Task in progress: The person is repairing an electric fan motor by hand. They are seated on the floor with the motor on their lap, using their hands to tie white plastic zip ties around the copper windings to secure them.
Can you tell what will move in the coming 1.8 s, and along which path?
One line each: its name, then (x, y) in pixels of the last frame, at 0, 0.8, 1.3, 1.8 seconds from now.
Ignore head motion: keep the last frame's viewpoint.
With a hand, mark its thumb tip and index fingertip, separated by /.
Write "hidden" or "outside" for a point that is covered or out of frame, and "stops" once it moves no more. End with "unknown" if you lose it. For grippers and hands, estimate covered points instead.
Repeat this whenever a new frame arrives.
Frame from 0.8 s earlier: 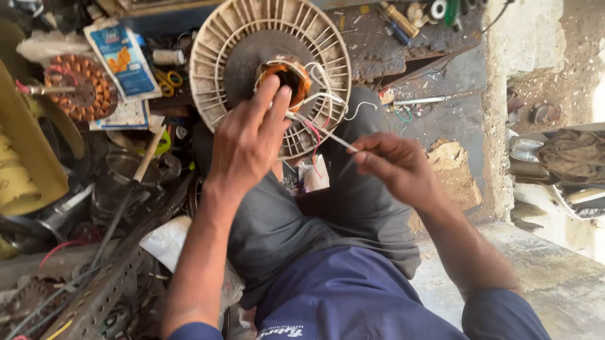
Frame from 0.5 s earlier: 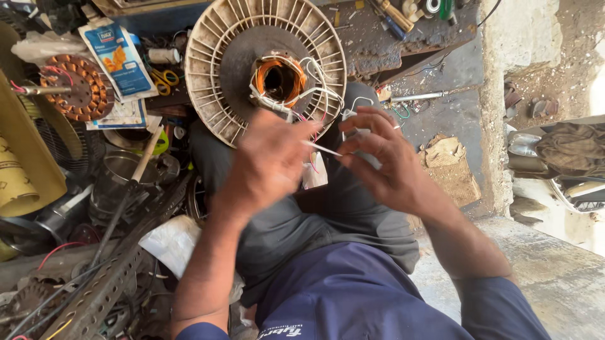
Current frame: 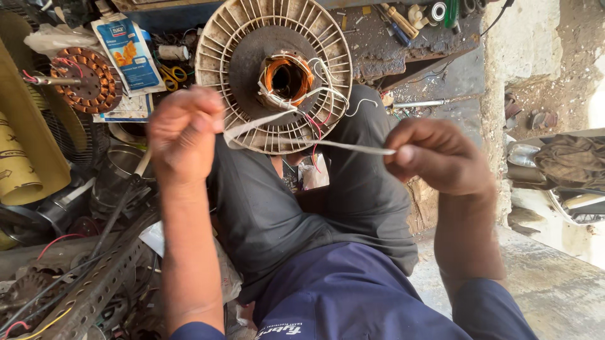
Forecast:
white tying string: (284, 141) (279, 143) (283, 121) (210, 141)
left hand: (210, 113)/(219, 100) (241, 133)/(247, 129) (294, 145)/(298, 138) (285, 139)/(288, 141)
right hand: (404, 155)/(393, 162) (327, 150)/(323, 149) (337, 139)/(332, 139) (383, 156)/(379, 154)

